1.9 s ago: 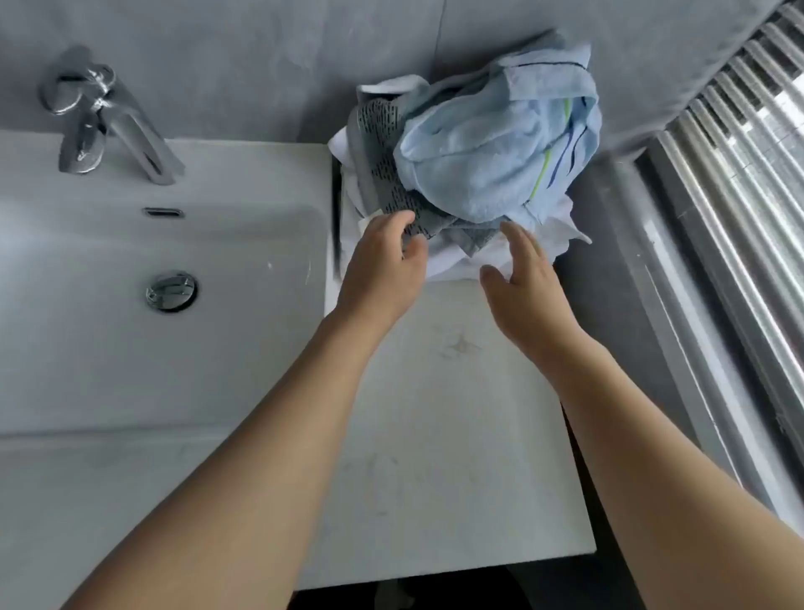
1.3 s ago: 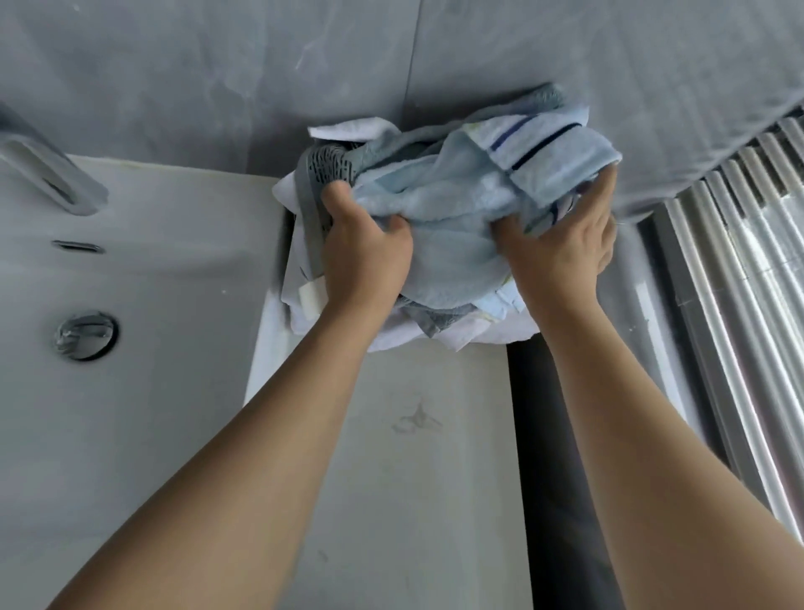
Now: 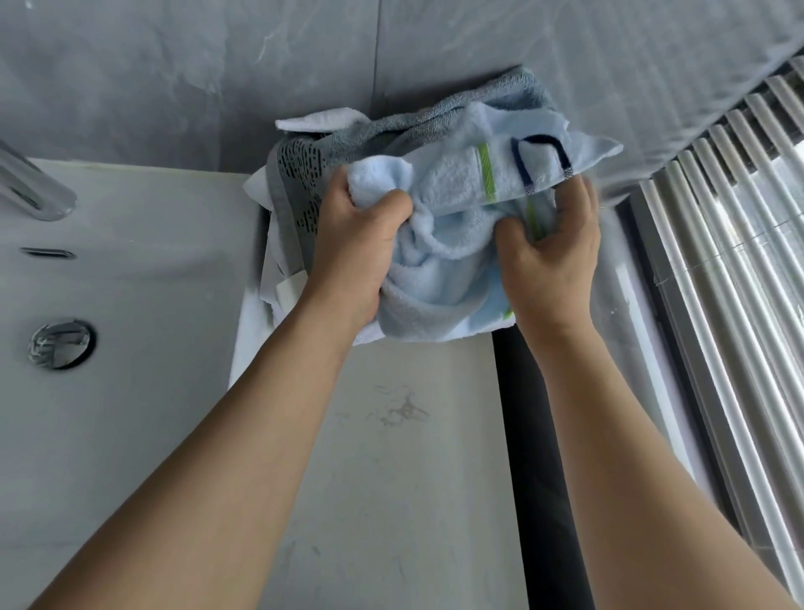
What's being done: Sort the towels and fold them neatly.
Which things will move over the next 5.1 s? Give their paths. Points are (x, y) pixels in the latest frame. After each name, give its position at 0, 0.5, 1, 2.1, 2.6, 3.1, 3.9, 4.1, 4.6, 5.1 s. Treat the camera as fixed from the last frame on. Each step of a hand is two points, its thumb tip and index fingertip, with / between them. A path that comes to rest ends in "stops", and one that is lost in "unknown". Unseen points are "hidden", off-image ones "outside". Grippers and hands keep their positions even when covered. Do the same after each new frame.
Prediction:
light blue striped towel: (455, 220) (463, 296) (426, 381) (378, 416) (393, 354) stops
gray towel: (339, 157) (339, 157) (339, 157) (339, 157) (434, 183) (452, 188) (418, 337) (397, 419) (366, 456) (373, 471)
left hand: (406, 202)/(396, 180) (413, 260)/(421, 240) (382, 356)/(393, 330) (327, 381)/(306, 349) (417, 263)/(385, 213) (414, 190)/(413, 193) (392, 311)/(393, 303) (376, 361)/(381, 347) (327, 413)/(322, 387) (365, 290)/(364, 241)
right hand: (514, 222)/(523, 181) (530, 279)/(537, 265) (481, 368)/(483, 362) (422, 393)/(414, 367) (485, 239)/(529, 198) (517, 173)/(535, 178) (478, 292)/(464, 298) (429, 366)/(420, 379) (403, 427)/(419, 419) (480, 270)/(500, 232)

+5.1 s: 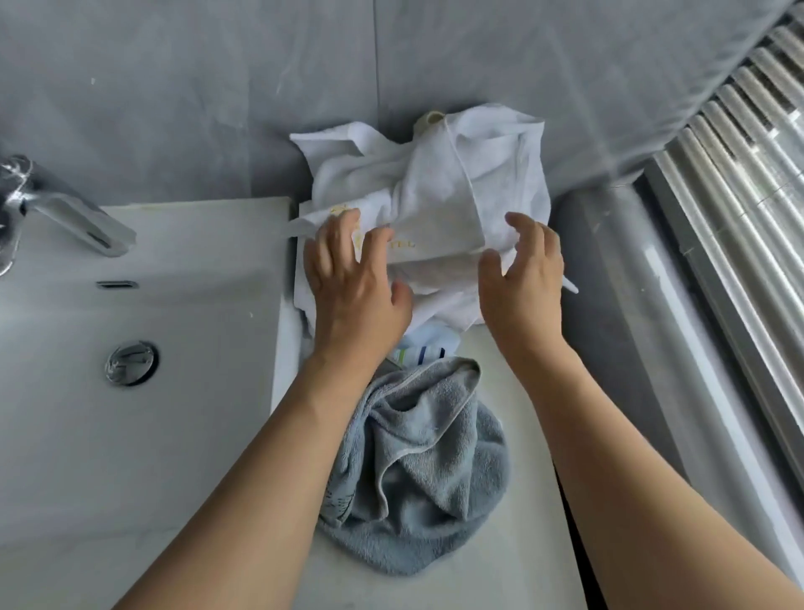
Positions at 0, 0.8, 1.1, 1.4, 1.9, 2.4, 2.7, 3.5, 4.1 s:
white towel with gold embroidery: (446, 208) (459, 211) (469, 213) (466, 209) (441, 298) (410, 407) (422, 436) (428, 465) (428, 465)
white towel with gold embroidery: (352, 161) (352, 161) (352, 161) (352, 161) (352, 161) (352, 161) (352, 161) (435, 205) (440, 171)
left hand: (387, 285)/(382, 240) (389, 254)/(398, 236) (432, 266)/(433, 221) (408, 244)/(419, 235) (368, 279)/(362, 289) (364, 399)/(371, 351) (379, 427)/(393, 387) (427, 271)/(420, 268) (433, 227)/(395, 145)
right hand: (493, 255)/(509, 217) (508, 220)/(501, 208) (509, 187)/(538, 137) (481, 177)/(493, 163) (505, 244)/(502, 253) (437, 361)/(458, 321) (447, 408)/(448, 376) (539, 234)/(528, 200) (505, 150)/(538, 135)

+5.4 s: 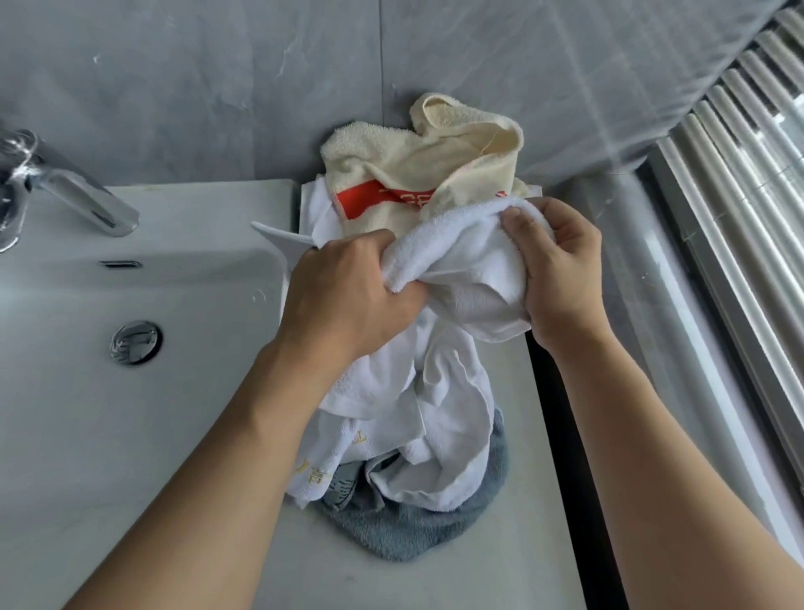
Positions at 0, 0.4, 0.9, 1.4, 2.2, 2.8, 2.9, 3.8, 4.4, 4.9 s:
white towel with gold embroidery: (433, 277) (404, 387) (421, 386) (343, 478) stops
cream towel with red print: (427, 166) (427, 166) (427, 166) (438, 178) (460, 188) (438, 394) (436, 410) (436, 400) stops
plain white textured towel: (322, 214) (322, 214) (322, 214) (322, 214) (322, 214) (322, 214) (322, 214) (322, 214) (446, 189) (447, 168)
left hand: (412, 279)/(394, 279) (410, 423)/(386, 350) (416, 392)/(394, 352) (448, 222)/(412, 205) (409, 193)/(397, 192) (392, 366)/(412, 307) (396, 393)/(415, 338) (402, 283)/(406, 235) (419, 223)/(430, 188) (422, 154)/(439, 143)
right hand: (508, 208)/(497, 218) (451, 384)/(446, 339) (479, 298)/(464, 276) (500, 169)/(518, 182) (499, 165)/(483, 149) (469, 369)/(457, 363) (460, 390)/(451, 385) (487, 266)/(489, 226) (453, 232)/(477, 200) (486, 180)/(506, 167)

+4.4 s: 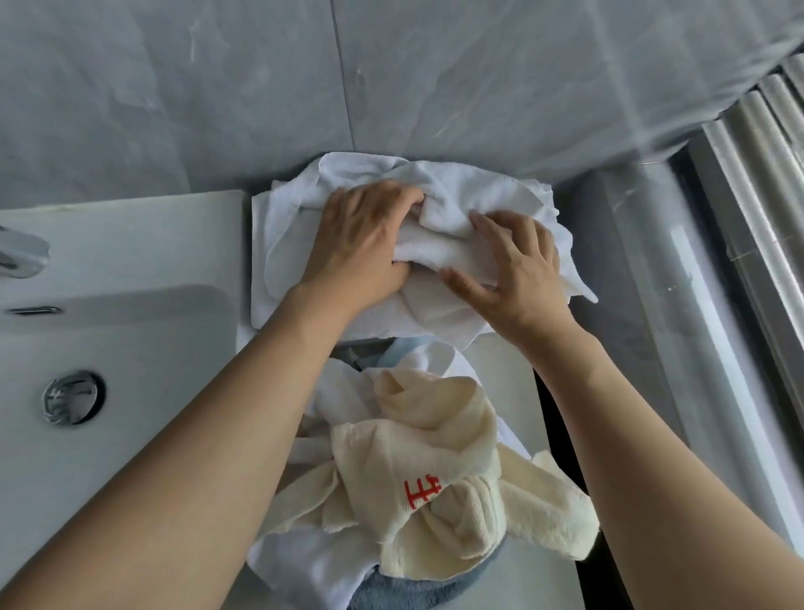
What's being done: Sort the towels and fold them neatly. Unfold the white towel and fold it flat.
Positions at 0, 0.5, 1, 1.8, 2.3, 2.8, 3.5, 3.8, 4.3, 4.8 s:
plain white textured towel: (433, 239) (435, 226) (462, 261) (393, 463) (390, 438) (391, 446) (380, 607) outside outside outside
left hand: (402, 247)/(414, 201) (400, 171)/(424, 154) (405, 190)/(408, 175) (380, 448)/(370, 389) (379, 441)/(367, 389) (382, 443)/(369, 386) (342, 513)/(336, 492) outside/(181, 581) outside outside
right hand: (445, 266)/(475, 214) (487, 194)/(511, 174) (498, 184)/(505, 165) (409, 448)/(410, 389) (422, 444)/(425, 392) (426, 445)/(429, 391) (453, 491)/(453, 464) outside/(282, 587) outside outside

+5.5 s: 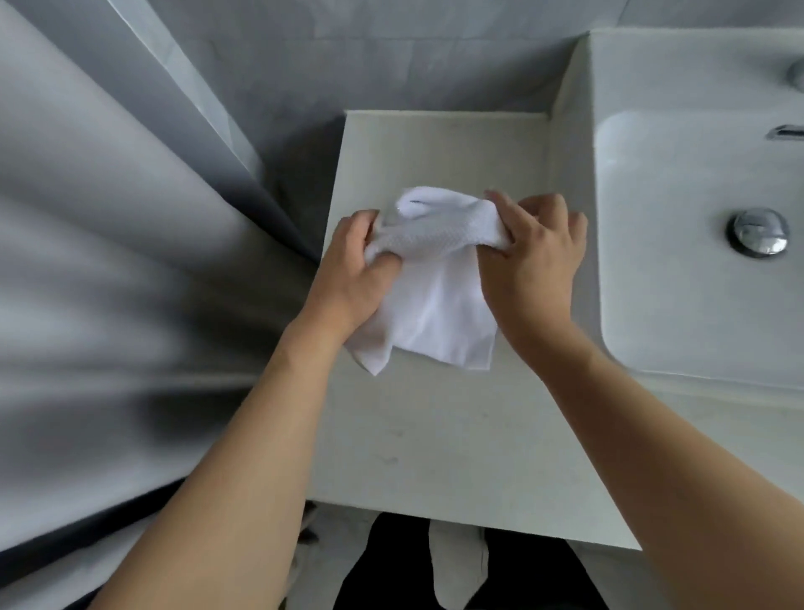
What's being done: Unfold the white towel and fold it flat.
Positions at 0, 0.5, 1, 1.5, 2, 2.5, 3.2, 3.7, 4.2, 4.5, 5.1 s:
plain white textured towel: (430, 277) (393, 294) (409, 341) (412, 363) (399, 315) (416, 312) (435, 257) (436, 232) (434, 235) stops
left hand: (396, 253)/(394, 228) (368, 391)/(390, 367) (387, 311)/(398, 296) (368, 267)/(366, 275) (312, 209)/(306, 202) (412, 218)/(402, 171) (443, 180)/(432, 137) (429, 157)/(423, 120) (429, 147)/(429, 117) (427, 151)/(428, 118) (419, 153)/(407, 114)
right hand: (501, 236)/(484, 202) (421, 373)/(446, 373) (472, 263)/(477, 282) (450, 285)/(465, 277) (515, 192)/(498, 173) (465, 206)/(476, 188) (477, 167)/(500, 145) (480, 154)/(494, 128) (482, 161)/(494, 149) (484, 151)/(503, 124) (482, 160)/(503, 134)

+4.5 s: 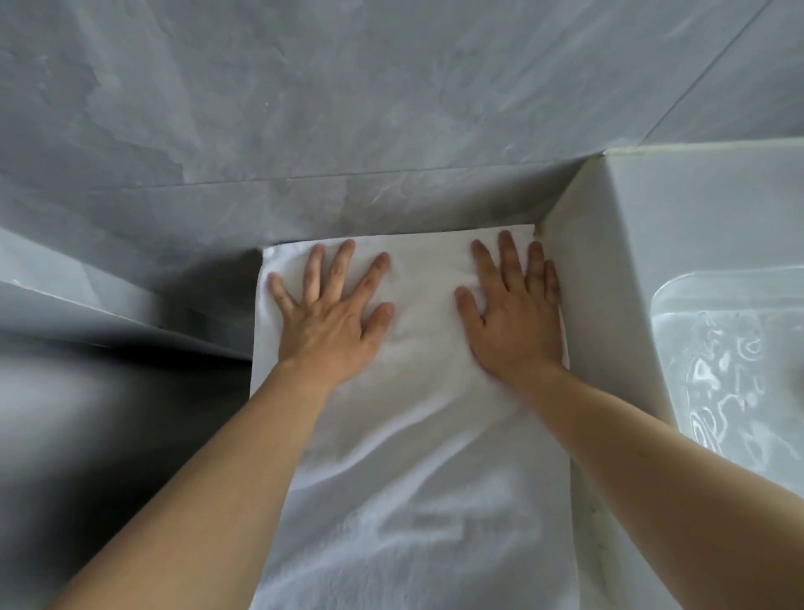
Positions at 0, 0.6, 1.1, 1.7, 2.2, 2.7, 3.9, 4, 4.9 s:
plain white textured towel: (421, 421) (420, 424) (426, 409) (425, 409) (419, 423) (415, 447) (437, 467) (435, 467) (431, 417)
left hand: (387, 299)/(381, 250) (377, 302)/(351, 245) (367, 296)/(332, 243) (386, 324)/(351, 263) (390, 327)/(356, 263) (469, 500)/(458, 438) (309, 436)/(273, 392) (277, 454)/(237, 417) (361, 290)/(325, 243)
right hand: (466, 291)/(483, 245) (466, 305)/(483, 256) (454, 289)/(458, 247) (455, 289)/(466, 247) (448, 328)/(457, 272) (449, 328)/(457, 267) (439, 322)/(450, 264) (441, 322)/(452, 264) (487, 289)/(491, 262)

